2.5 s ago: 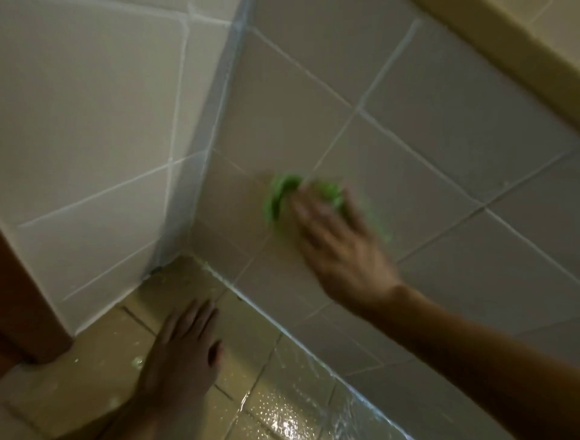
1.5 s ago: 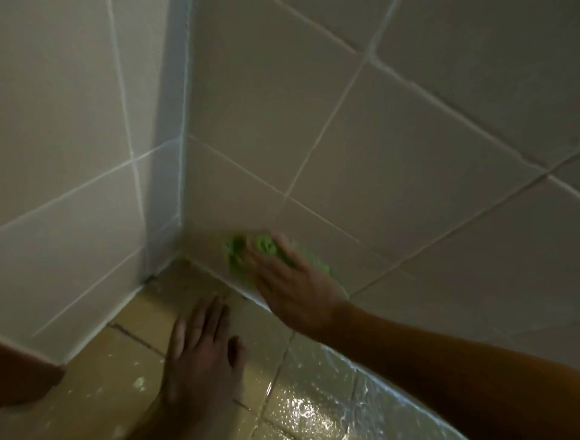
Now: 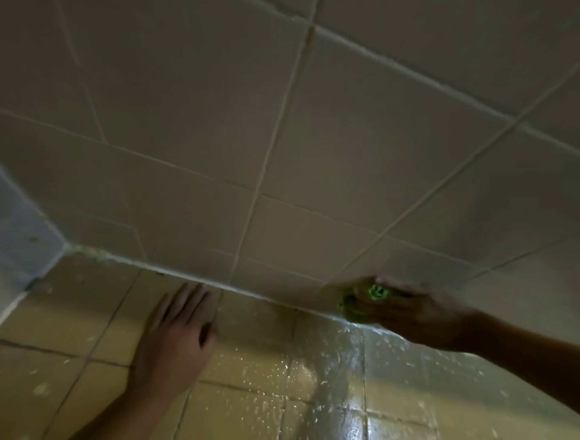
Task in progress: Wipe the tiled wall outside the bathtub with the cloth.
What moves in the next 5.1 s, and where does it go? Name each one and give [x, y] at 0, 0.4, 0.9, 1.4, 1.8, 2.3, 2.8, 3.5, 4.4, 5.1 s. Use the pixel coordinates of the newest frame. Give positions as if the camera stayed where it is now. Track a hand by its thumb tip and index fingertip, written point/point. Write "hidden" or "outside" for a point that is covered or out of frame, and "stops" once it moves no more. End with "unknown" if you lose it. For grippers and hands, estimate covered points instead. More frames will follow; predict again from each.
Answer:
green cloth: [364, 301] [408, 245] [225, 239] [80, 234] [302, 305] [360, 64] outside outside [424, 318] [470, 290]
left hand: [210, 326]/[206, 297] [210, 327]/[203, 299] [159, 351]/[154, 320] [141, 350]/[133, 319] [147, 348]/[141, 309] [252, 183]/[231, 58] outside outside outside outside
right hand: [380, 302]/[354, 295] [415, 269]/[397, 249] unknown

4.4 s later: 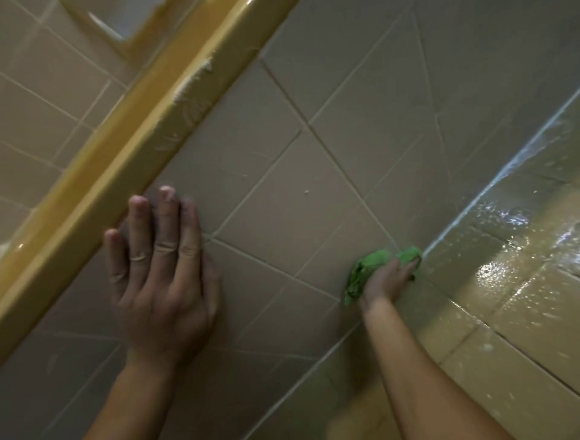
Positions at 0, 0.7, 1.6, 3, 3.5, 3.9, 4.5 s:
green cloth: [376, 270] [345, 247] [341, 246] outside outside [481, 139] [456, 174]
left hand: [196, 249]/[173, 198] [177, 293]/[142, 243] [166, 268]/[104, 215] [289, 134]/[270, 67] [339, 110]/[347, 28] [350, 112]/[356, 35] [314, 144]/[307, 72]
right hand: [397, 260]/[418, 260] [362, 237]/[371, 222] [339, 234]/[361, 224] outside outside [505, 122]/[524, 117] [485, 155]/[494, 156]

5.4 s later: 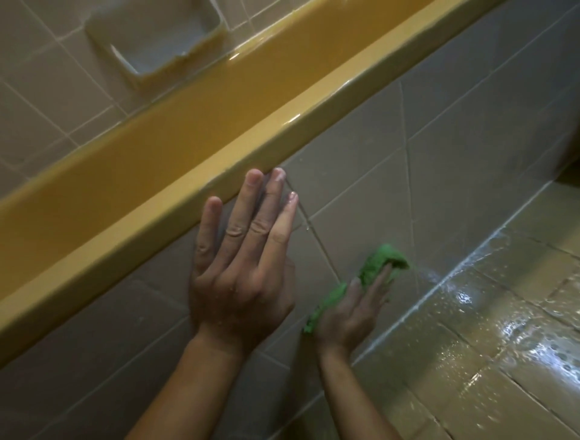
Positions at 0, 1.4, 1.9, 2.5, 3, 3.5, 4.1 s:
green cloth: [362, 279] [406, 84] [485, 8] outside outside [514, 164] [509, 130]
left hand: [266, 235]/[282, 182] [328, 210]/[350, 159] [368, 176]/[379, 129] [456, 113]/[469, 52] [476, 96]/[488, 48] [477, 120]/[495, 64] [452, 107]/[469, 44]
right hand: [360, 282]/[389, 268] [377, 129]/[417, 74] [450, 57]/outside [518, 26]/outside [541, 33]/outside [519, 157]/[544, 153] [499, 138]/[525, 127]

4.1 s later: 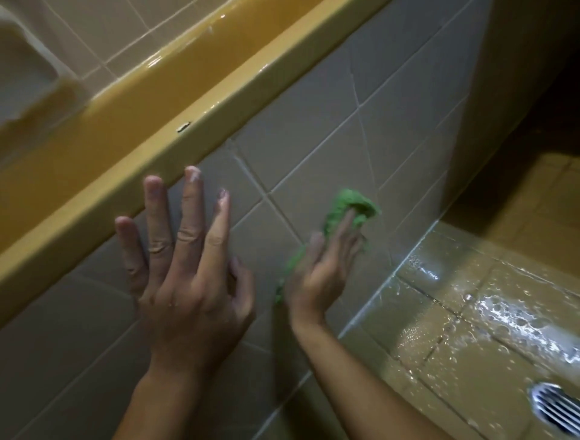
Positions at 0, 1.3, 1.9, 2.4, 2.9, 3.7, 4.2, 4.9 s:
green cloth: [337, 222] [246, 8] outside [472, 42] [469, 67] [431, 204] [421, 195] [457, 24]
left hand: [220, 245]/[209, 185] [196, 253]/[172, 190] [310, 205]/[301, 136] [339, 135]/[346, 57] [355, 138]/[367, 73] [367, 115]/[377, 57] [357, 113]/[367, 63] [335, 86]/[346, 33]
right hand: [324, 235]/[356, 215] [254, 77]/[253, 7] outside [457, 57]/[473, 34] [473, 71]/[484, 64] [451, 193]/[439, 199] [422, 191]/[436, 186] [444, 46]/[470, 11]

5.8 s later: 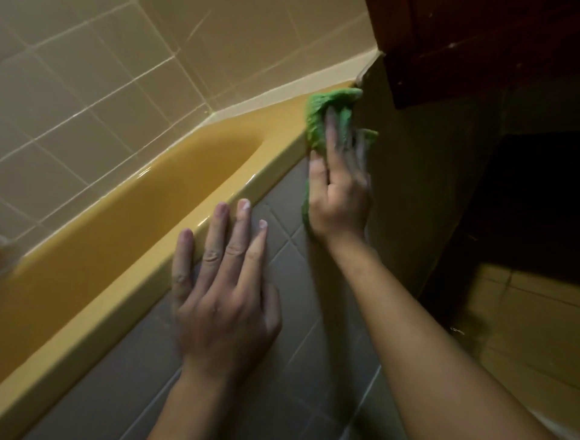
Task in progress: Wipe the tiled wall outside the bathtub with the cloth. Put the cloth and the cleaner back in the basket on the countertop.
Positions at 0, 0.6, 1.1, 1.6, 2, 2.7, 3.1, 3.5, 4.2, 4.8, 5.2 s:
green cloth: [333, 122] [407, 183] [396, 137] [405, 281] [364, 126] [298, 55] hidden hidden hidden hidden hidden
left hand: [256, 263]/[254, 215] [325, 227]/[324, 186] [333, 231]/[336, 199] [346, 265]/[343, 227] [308, 246]/[307, 201] [244, 192]/[236, 142] outside unknown
right hand: [319, 152]/[335, 115] [396, 195]/[410, 177] [378, 157]/[389, 131] [405, 267]/[418, 262] [351, 150]/[366, 123] [310, 84]/[336, 56] outside unknown

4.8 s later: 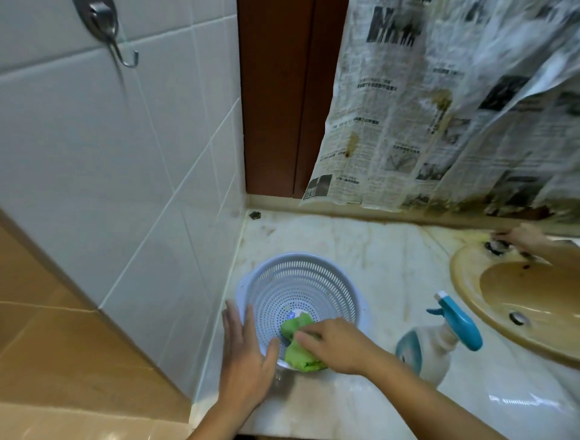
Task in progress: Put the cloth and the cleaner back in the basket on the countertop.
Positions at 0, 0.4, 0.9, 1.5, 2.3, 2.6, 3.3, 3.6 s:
green cloth: [302, 345] [315, 338] stops
white spray bottle with teal trigger: [435, 345] [435, 345] [434, 347] [403, 233] [312, 282] [304, 274] stops
light blue plastic basket: [301, 308] [301, 308] [301, 308] [301, 308] [301, 308] [301, 308] [304, 290] [281, 283]
left hand: [275, 335]/[249, 303] [264, 331]/[247, 293] [266, 328]/[254, 285] [267, 323]/[256, 281] [270, 323]/[253, 283] [275, 325]/[255, 288] [288, 315]/[263, 294] [267, 313]/[237, 293]
right hand: [297, 334]/[295, 333] [385, 318]/[385, 298] [444, 323]/[455, 324] [420, 210]/[429, 200] [318, 278]/[328, 252] [339, 293]/[348, 272] [354, 291]/[364, 272] [332, 273]/[337, 256]

